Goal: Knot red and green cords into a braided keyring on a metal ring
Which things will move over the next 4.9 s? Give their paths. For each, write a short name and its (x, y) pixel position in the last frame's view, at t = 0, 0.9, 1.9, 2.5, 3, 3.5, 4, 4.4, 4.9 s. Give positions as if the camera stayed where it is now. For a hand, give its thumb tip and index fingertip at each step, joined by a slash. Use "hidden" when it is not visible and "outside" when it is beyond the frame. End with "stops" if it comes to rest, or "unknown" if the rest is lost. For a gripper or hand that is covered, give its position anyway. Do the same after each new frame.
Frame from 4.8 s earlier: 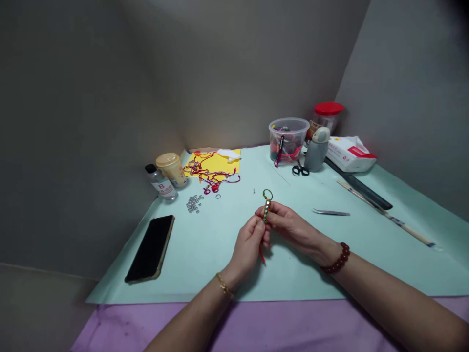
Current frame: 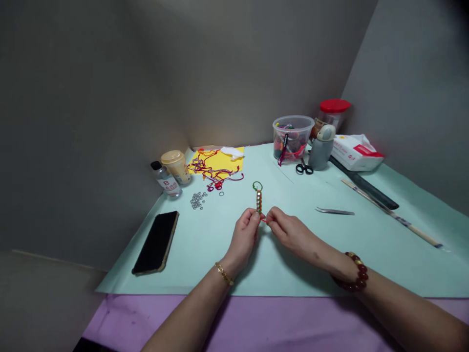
red and green braided cord keyring: (259, 202) (273, 213) (271, 209) (272, 208) (272, 206) (272, 209) (258, 203) (265, 208) (302, 250)
left hand: (263, 212)/(264, 221) (268, 222)/(268, 231) (266, 220)/(271, 229) (269, 222)/(271, 233) (268, 220)/(272, 232) (269, 221)/(269, 232) (257, 214)/(261, 223) (260, 221)/(264, 229) (279, 248)/(290, 257)
right hand: (270, 223)/(271, 227) (272, 201)/(271, 211) (266, 209)/(265, 215) (266, 211)/(269, 219) (266, 214)/(268, 219) (266, 216)/(266, 218) (264, 218)/(268, 227) (269, 226)/(271, 233) (285, 237)/(290, 242)

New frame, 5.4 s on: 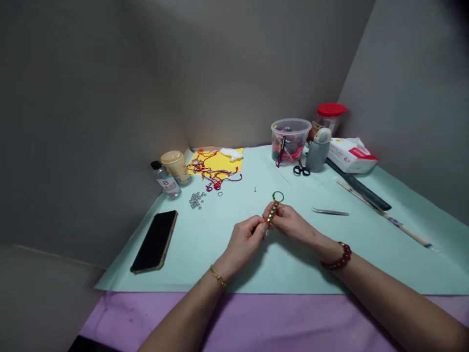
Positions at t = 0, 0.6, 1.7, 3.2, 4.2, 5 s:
red and green braided cord keyring: (273, 212) (274, 217) (278, 222) (265, 218) (265, 217) (265, 221)
left hand: (265, 224)/(270, 234) (265, 224)/(270, 230) (267, 227)/(271, 226) (260, 227)/(262, 226) stops

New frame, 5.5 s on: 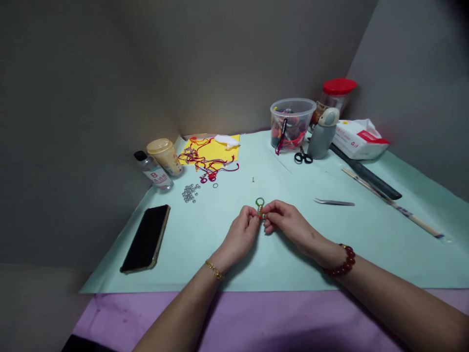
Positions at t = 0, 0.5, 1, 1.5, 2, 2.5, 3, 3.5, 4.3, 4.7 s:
red and green braided cord keyring: (261, 211) (260, 210) (258, 209) (254, 208) (251, 207) (251, 208) (252, 210) stops
right hand: (266, 215)/(263, 213) (267, 211)/(266, 206) (264, 216)/(262, 215) (263, 219)/(259, 218) (262, 218)/(259, 217) (260, 215)/(260, 216) (260, 215)/(260, 217) (263, 214)/(261, 216) (261, 206)/(261, 209) (261, 203)/(263, 205)

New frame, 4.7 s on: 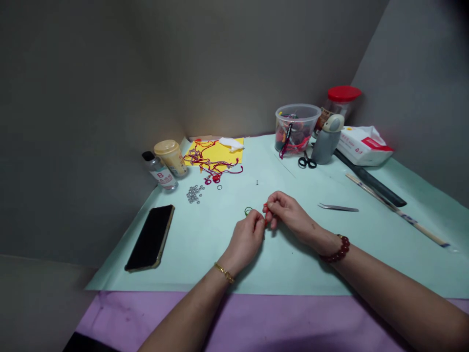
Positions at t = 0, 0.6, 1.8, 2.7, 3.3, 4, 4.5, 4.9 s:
red and green braided cord keyring: (259, 215) (277, 209) (277, 206) (263, 202) (269, 206) (275, 207) stops
left hand: (264, 220)/(266, 228) (269, 221)/(269, 225) (273, 220)/(275, 231) (265, 212)/(271, 220) (266, 218)/(268, 228) (268, 223)/(271, 233) (268, 218)/(267, 230) (270, 221)/(272, 227)
right hand: (266, 206)/(269, 207) (273, 213)/(273, 220) (271, 209)/(268, 209) (263, 224)/(271, 227) (274, 220)/(277, 222) (266, 212)/(270, 219) (269, 210)/(275, 219) (270, 210)/(275, 218)

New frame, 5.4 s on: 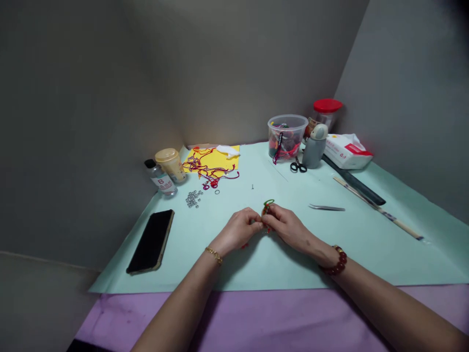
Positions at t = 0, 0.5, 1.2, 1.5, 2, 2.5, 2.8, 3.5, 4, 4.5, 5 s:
red and green braided cord keyring: (266, 210) (272, 204) (272, 203) (272, 203) (272, 204) (273, 202) (272, 203) (270, 204) (259, 202) (261, 203) (252, 201)
left hand: (261, 226)/(264, 231) (270, 219)/(271, 225) (266, 215)/(264, 218) (265, 215)/(262, 218) (266, 215)/(266, 217) (265, 214)/(266, 216) (263, 216)/(269, 215) (270, 218)/(268, 229) (261, 211)/(264, 220) (266, 213)/(267, 222) (257, 210)/(261, 217)
right hand: (263, 216)/(268, 224) (267, 208)/(270, 214) (266, 204)/(271, 211) (265, 205)/(270, 211) (266, 205)/(271, 212) (266, 204)/(272, 211) (265, 205)/(270, 211) (265, 207)/(269, 213) (261, 213)/(265, 215) (269, 213)/(265, 215) (261, 216)/(262, 219)

